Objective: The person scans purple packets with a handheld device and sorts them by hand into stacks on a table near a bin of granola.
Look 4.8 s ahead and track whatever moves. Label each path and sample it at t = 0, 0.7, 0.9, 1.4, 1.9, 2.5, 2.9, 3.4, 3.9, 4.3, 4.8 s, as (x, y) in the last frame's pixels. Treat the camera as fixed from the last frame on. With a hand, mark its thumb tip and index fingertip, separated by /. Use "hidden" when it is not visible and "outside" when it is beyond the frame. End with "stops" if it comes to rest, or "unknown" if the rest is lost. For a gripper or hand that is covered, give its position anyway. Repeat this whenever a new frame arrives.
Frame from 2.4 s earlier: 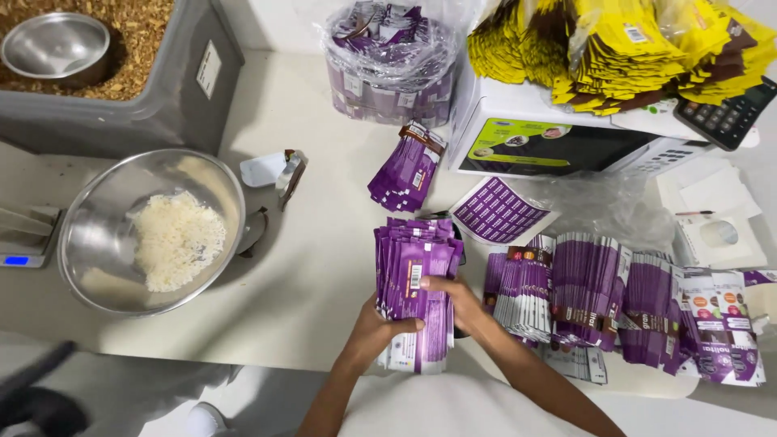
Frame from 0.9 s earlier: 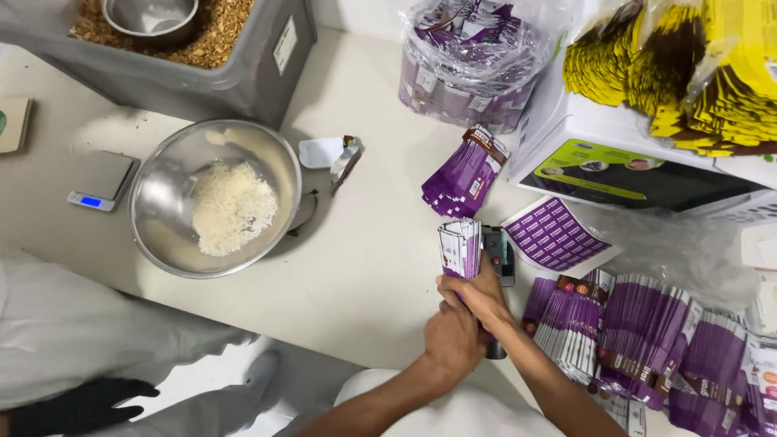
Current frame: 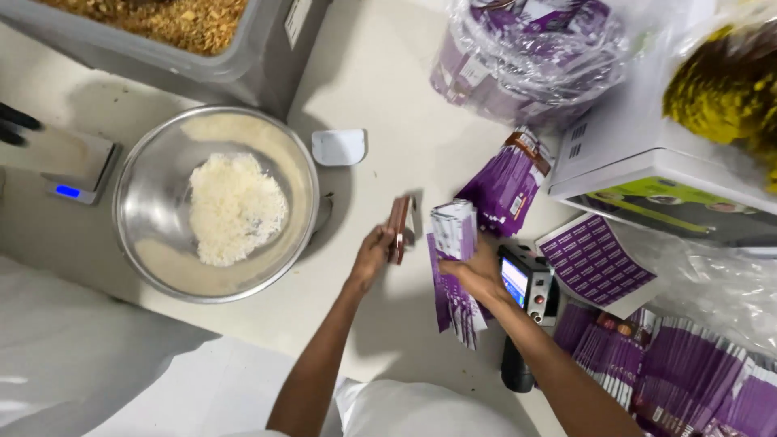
stack of purple packets: (456, 267) (414, 276) (412, 277) (387, 287) (379, 288) (371, 292) (355, 340) (375, 331) (424, 290) (430, 285) (398, 253)
brown wrapper band: (402, 228) (359, 257) (354, 259) (348, 276) (328, 279) (336, 284) (349, 312) (378, 313) (430, 265) (436, 257) (400, 231)
left hand: (391, 229)/(398, 237) (343, 254)/(364, 264) (343, 254)/(349, 257) (333, 266)/(347, 270) (310, 277)/(325, 282) (323, 291)/(329, 296) (347, 296)/(341, 285) (367, 316)/(378, 305) (389, 342)/(385, 297) (386, 315)/(397, 297) (402, 275)/(393, 253)
right hand: (431, 255)/(451, 230) (402, 290)/(403, 255) (401, 289)/(397, 256) (376, 307)/(374, 269) (376, 300)/(366, 273) (359, 305)/(359, 272) (334, 350)/(338, 324) (363, 344)/(392, 286) (436, 286)/(408, 264) (431, 285)/(411, 268) (475, 209)/(479, 205)

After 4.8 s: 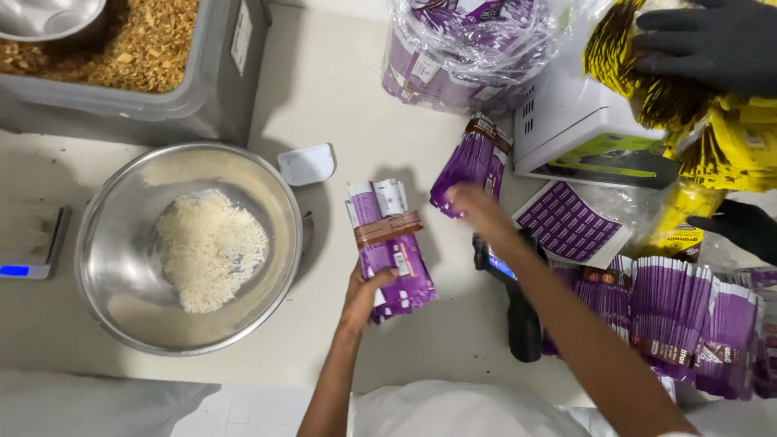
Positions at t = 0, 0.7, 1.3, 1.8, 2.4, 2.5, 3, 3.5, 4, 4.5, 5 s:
stack of purple packets: (391, 250) (372, 229) (363, 237) (363, 237) (358, 215) (349, 183) (292, 54) stops
brown wrapper band: (387, 229) (369, 215) (365, 229) (365, 229) (356, 207) (346, 174) (297, 35) stops
banded bundle of purple packets: (471, 166) (451, 165) (432, 330) (432, 304) (409, 221) (404, 189) (357, 60) stops
left hand: (400, 271)/(385, 253) (377, 250)/(338, 234) (401, 274)/(384, 238) (387, 276)/(371, 255) (378, 247)/(352, 237) (371, 212)/(341, 209) (330, 107)/(295, 87) (402, 249)/(390, 224) (401, 255)/(386, 228) (403, 255)/(388, 229) (409, 257)/(388, 230)
right hand: (454, 193)/(455, 189) (437, 164)/(452, 166) (432, 345)/(418, 316) (436, 331)/(432, 306) (405, 251)/(425, 209) (400, 218)/(418, 176) (355, 155)/(376, 133) (427, 258)/(434, 231) (426, 262)/(431, 233) stops

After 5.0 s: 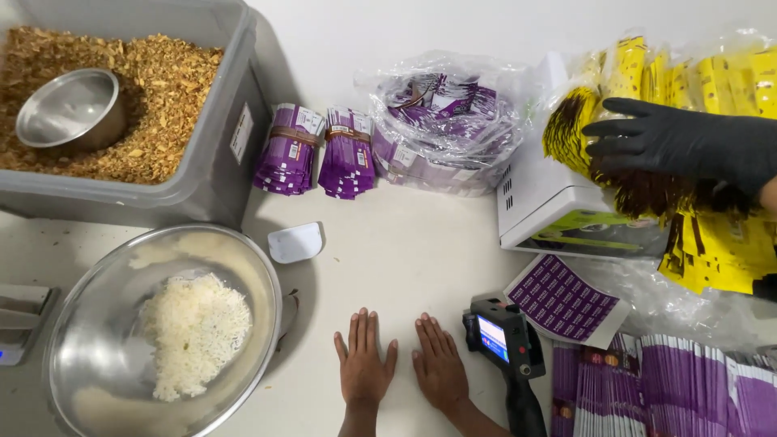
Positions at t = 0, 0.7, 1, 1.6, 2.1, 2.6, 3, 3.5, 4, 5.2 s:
bundle of yellow packets: (577, 121) (577, 121) (577, 121) (577, 121) (577, 121) (577, 121) (577, 121) (577, 121) (577, 121) (684, 135)
right hand: (415, 351)/(418, 322) (414, 351)/(417, 320) (410, 352)/(417, 319) (409, 354)/(416, 318) (410, 355)/(416, 321) (412, 358)/(417, 324) (411, 357)/(417, 323) (411, 353)/(417, 319) (421, 302)/(449, 287) (651, 156)/(641, 169)

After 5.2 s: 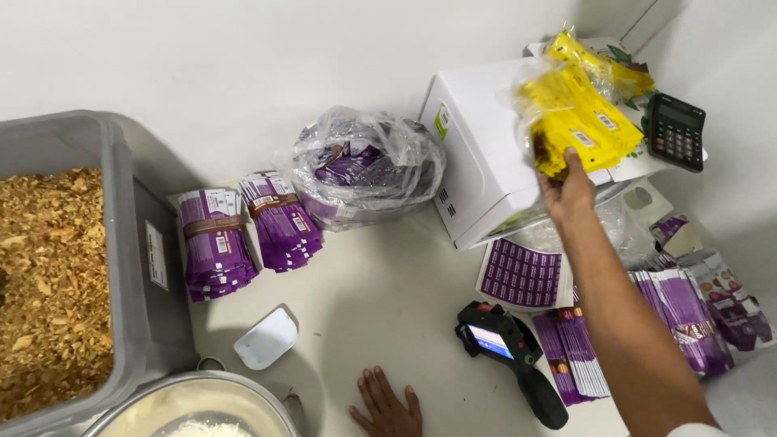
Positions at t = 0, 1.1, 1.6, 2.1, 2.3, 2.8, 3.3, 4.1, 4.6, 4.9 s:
bundle of yellow packets: (580, 121) (569, 151) stops
stack of purple packets: (643, 318) (643, 318) (647, 318) (648, 318) (649, 319) (642, 321) (646, 309) (530, 409) (579, 417) (497, 405)
left hand: (407, 386)/(375, 369) (413, 385)/(384, 367) (414, 412)/(391, 386) (415, 417)/(388, 391) (415, 419)/(389, 392) (415, 421)/(389, 395) (417, 420)/(388, 392) outside/(498, 389) (512, 330)/(480, 329) (524, 409)/(504, 384)
right hand: (571, 153)/(563, 161) (558, 347)/(608, 324) (619, 344)/(692, 315) (629, 335)/(677, 308) (642, 335)/(682, 311) (634, 339)/(672, 310) (639, 344)/(664, 307) (534, 423)/(523, 391) outside/(600, 396) (563, 412)/(557, 376)

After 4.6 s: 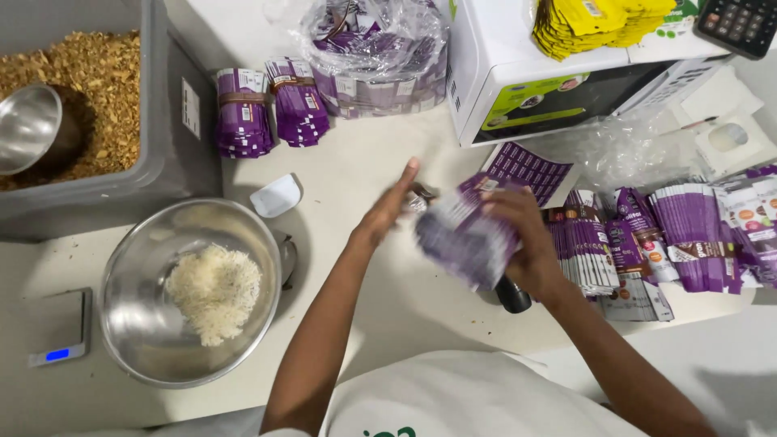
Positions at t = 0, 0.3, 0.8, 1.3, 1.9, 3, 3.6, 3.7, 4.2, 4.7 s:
stack of purple packets: (467, 233) (423, 241) (391, 280) (329, 286) (332, 285) (325, 287) stops
black handheld scanner with screen: (512, 291) (512, 291) (512, 291) (512, 291) (483, 238) (544, 278) (467, 281) (457, 281) (505, 273) (482, 275)
thin stack of purple packets: hidden hidden hidden hidden hidden (459, 302) (444, 304) (439, 307) (448, 299) (451, 302)
single purple packet: hidden hidden hidden hidden hidden (457, 287) (430, 283) (422, 284) (414, 249) (401, 232)
left hand: (419, 149)/(425, 180) (431, 231)/(434, 227) (404, 282)/(391, 261) (343, 302)/(316, 268) (341, 305)/(314, 287) (435, 303)/(430, 278) (429, 306)/(425, 285) (430, 307)/(425, 286) (408, 268)/(398, 251) (432, 300)/(427, 293)
right hand: (476, 247)/(480, 209) (475, 249)/(459, 200) (389, 263)/(392, 267) (414, 292)/(414, 292) (486, 266)/(500, 247) (530, 311)/(532, 310) (469, 317)/(482, 323) (460, 318)/(473, 322) (501, 312)/(510, 322) (480, 316)/(493, 323)

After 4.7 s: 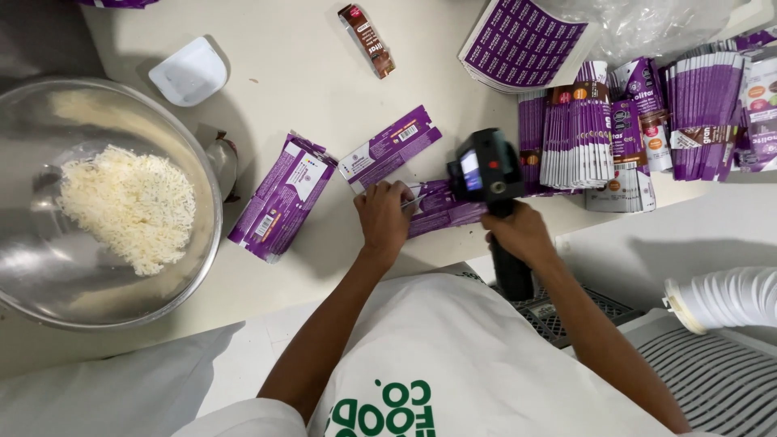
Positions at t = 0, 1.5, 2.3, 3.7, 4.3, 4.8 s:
black handheld scanner with screen: (492, 186) (513, 179) (545, 171) (466, 191) (468, 192) (540, 179)
single purple packet: hidden (409, 162) (400, 141) hidden hidden hidden
single purple packet: (431, 197) (375, 138) (375, 138) hidden hidden hidden
left hand: (414, 206)/(408, 199) (386, 167)/(368, 165) (406, 197)/(399, 192) (414, 206)/(408, 195) (423, 204)/(409, 188) (412, 198)/(409, 189)
right hand: (473, 225)/(485, 230) (491, 217)/(500, 231) (522, 214)/(526, 213) (459, 229)/(468, 234) (453, 227)/(465, 232) (511, 217)/(520, 221)

